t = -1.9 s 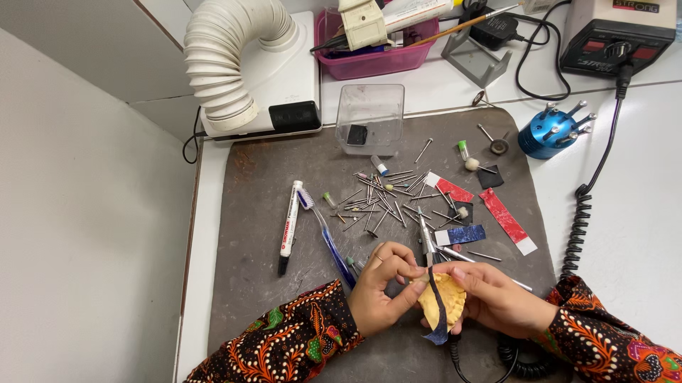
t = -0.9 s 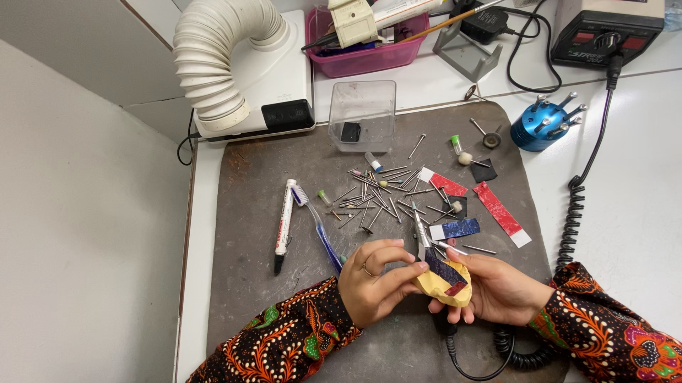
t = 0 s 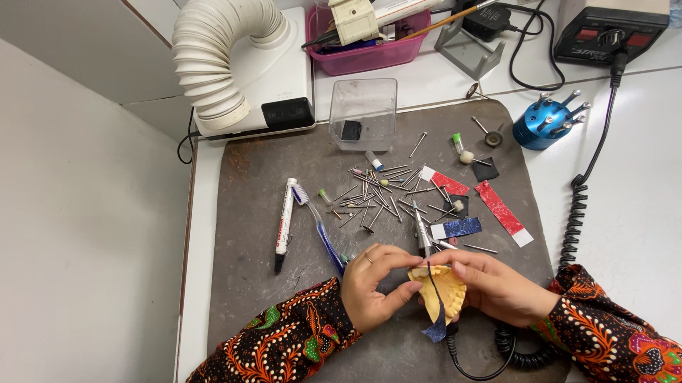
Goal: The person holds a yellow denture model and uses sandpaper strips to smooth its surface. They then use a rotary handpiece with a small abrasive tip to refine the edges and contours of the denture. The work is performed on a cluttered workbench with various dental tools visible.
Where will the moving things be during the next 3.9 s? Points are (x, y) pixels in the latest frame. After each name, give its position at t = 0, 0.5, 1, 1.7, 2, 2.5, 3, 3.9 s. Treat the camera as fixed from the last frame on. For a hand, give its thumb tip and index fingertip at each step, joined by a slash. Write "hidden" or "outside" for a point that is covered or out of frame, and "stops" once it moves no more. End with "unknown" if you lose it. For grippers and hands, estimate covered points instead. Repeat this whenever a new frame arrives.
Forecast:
blue paper strip with white tab: (438, 307) (427, 313) (432, 314) (432, 313) (421, 306) (421, 309) (423, 295) (397, 247)
left hand: (418, 286)/(414, 260) (425, 308)/(417, 276) (426, 311)/(417, 289) (429, 312)/(409, 286) (422, 301)/(428, 290) (436, 333)/(405, 304) (423, 306)/(411, 303) (420, 285)/(418, 274)
right hand: (455, 263)/(425, 265) (457, 311)/(423, 272) (455, 334)/(434, 283) (452, 334)/(435, 286) (454, 315)/(427, 279) (456, 299)/(427, 269) (457, 283)/(432, 257) (455, 277)/(424, 273)

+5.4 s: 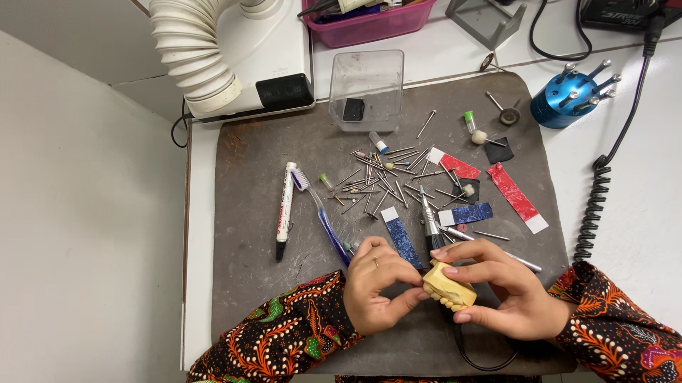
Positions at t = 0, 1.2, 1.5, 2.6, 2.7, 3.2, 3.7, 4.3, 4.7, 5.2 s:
yellow dental model: (449, 287) (447, 281) (447, 281) (447, 291) (448, 292) (447, 296) (440, 294) (447, 272) (421, 309) (407, 289)
left hand: (428, 296)/(416, 284) (428, 293)/(422, 280) (428, 293)/(420, 282) (433, 302)/(411, 289) (433, 302)/(412, 284) (437, 298)/(418, 264) (432, 288)/(420, 249) (382, 244)/(395, 209) (380, 244)/(395, 215) (382, 246)/(399, 228)
right hand: (459, 320)/(446, 275) (453, 314)/(446, 266) (452, 315)/(446, 268) (456, 332)/(444, 276) (457, 332)/(443, 275) (467, 328)/(443, 277) (461, 300)/(434, 269) (471, 271)/(443, 245) (437, 320)/(416, 296) (424, 282)/(411, 269)

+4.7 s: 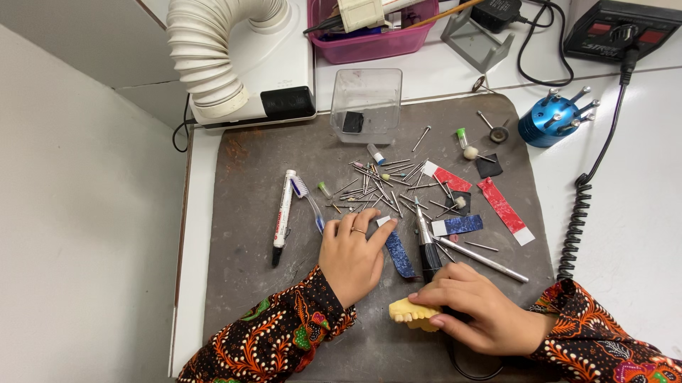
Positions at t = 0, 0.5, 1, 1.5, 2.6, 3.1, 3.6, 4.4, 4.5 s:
yellow dental model: (417, 314) (404, 293) (411, 290) stops
small black sandpaper square: (353, 122) (353, 122) (359, 130) (349, 106) (402, 232) (410, 234) (407, 224) (419, 247) (423, 246)
left hand: (378, 248)/(394, 220) (381, 249)/(398, 232) (395, 254)/(411, 241) (392, 250)/(409, 234) (397, 245)/(380, 211) (375, 239)/(381, 218) (387, 243)/(386, 217) (411, 259)/(403, 256) (414, 265)/(405, 263)
right hand: (433, 322)/(414, 298) (422, 284)/(409, 270) (361, 118)/(358, 110) (357, 102)/(360, 93) (422, 230)/(416, 224) (428, 228)/(421, 216) (428, 221)/(418, 227) (432, 242)/(427, 239) (433, 243)/(423, 238)

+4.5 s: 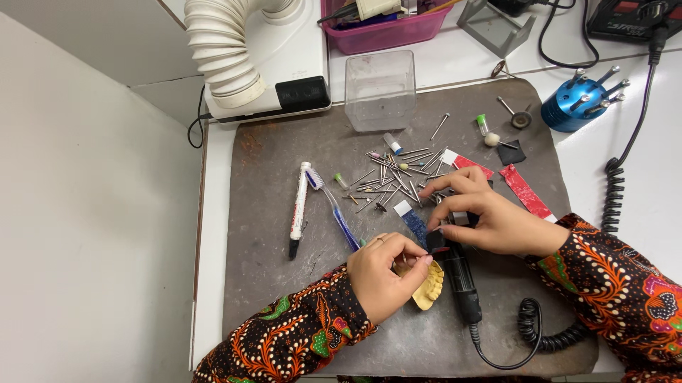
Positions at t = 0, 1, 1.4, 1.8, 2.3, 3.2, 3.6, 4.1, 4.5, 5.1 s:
yellow dental model: (426, 283) (426, 283) (421, 285) (419, 279) (419, 279) (418, 275) (419, 274) (420, 257) (422, 263) (426, 269)
small black sandpaper square: (435, 242) (420, 241) (426, 263) (428, 269) (420, 260) (425, 255) (460, 207) (453, 183) stops
small ivory dental crown: hidden hidden hidden hidden hidden hidden hidden (414, 238) (415, 242) (422, 256)
left hand: (426, 261)/(416, 259) (413, 256)/(399, 260) (424, 281)/(412, 275) (419, 289)/(410, 273) (415, 274)/(406, 266) (407, 268)/(404, 255) (408, 268)/(413, 246) (408, 245)/(406, 234) (415, 245)/(412, 237) (418, 264)/(427, 249)
right hand: (445, 238)/(435, 233) (437, 264)/(419, 228) (438, 264)/(436, 258) (439, 262)/(433, 257) (431, 264)/(427, 257) (437, 252)/(430, 245) (445, 216)/(445, 207) (430, 251)/(432, 234) (427, 252)/(435, 244) (431, 240)/(431, 225)

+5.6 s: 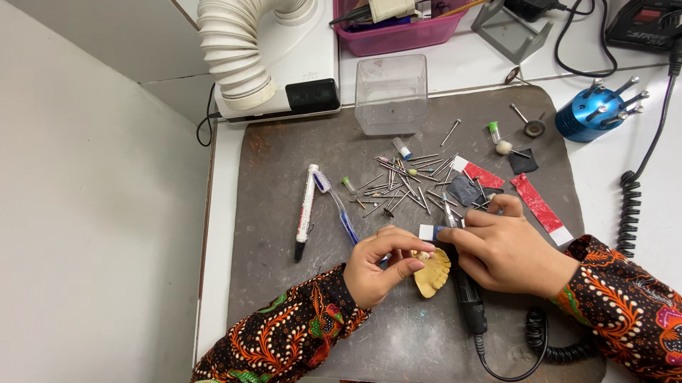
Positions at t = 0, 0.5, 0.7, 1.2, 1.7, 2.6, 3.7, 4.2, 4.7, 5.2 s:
yellow dental model: (432, 272) (432, 272) (432, 272) (432, 272) (431, 270) (431, 266) (431, 266) (428, 259) (438, 271) (436, 269)
blue paper strip with white tab: (437, 233) (449, 200) (450, 209) (443, 206) stops
small black sandpaper square: (464, 190) (464, 190) (464, 190) (472, 197) (432, 243) (421, 246) (424, 247) (435, 278) (437, 298) (437, 287)
small ivory dental crown: (424, 254) (404, 221) (407, 224) (407, 226) (418, 241) (416, 245) (418, 245) (423, 269) (428, 287) (425, 278)
left hand: (422, 266)/(428, 250) (405, 229)/(405, 215) (408, 233)/(406, 218) (409, 234)/(407, 219) (418, 247)/(415, 238) (413, 255)/(412, 243) (415, 254)/(417, 240) (428, 278)/(423, 237) (434, 288)/(432, 253) (431, 281)/(425, 247)
right hand: (459, 255)/(442, 238) (480, 199)/(472, 192) (482, 193)/(470, 175) (474, 205)/(469, 191) (447, 242)/(433, 240) (446, 241)/(429, 231) (435, 254)/(438, 244) (448, 260)/(445, 249) (460, 275)/(463, 278) (456, 274)/(449, 265)

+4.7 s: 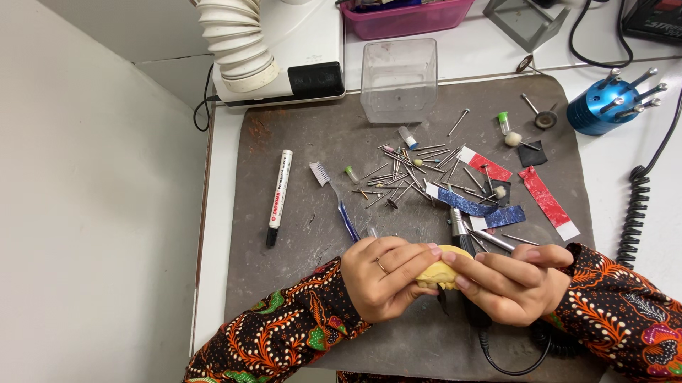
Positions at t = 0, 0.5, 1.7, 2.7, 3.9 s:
yellow dental model: (442, 268) (440, 266) (442, 267) (444, 269) (435, 284)
small black sandpaper square: (442, 298) (442, 286) (444, 284) (447, 281) (442, 287)
left hand: (437, 286)/(437, 250) (435, 278)/(430, 243) (433, 282)/(436, 248) (438, 286)/(437, 255) (436, 278)/(434, 265)
right hand: (463, 272)/(468, 276) (460, 271)/(454, 262) (459, 271)/(446, 291) stops

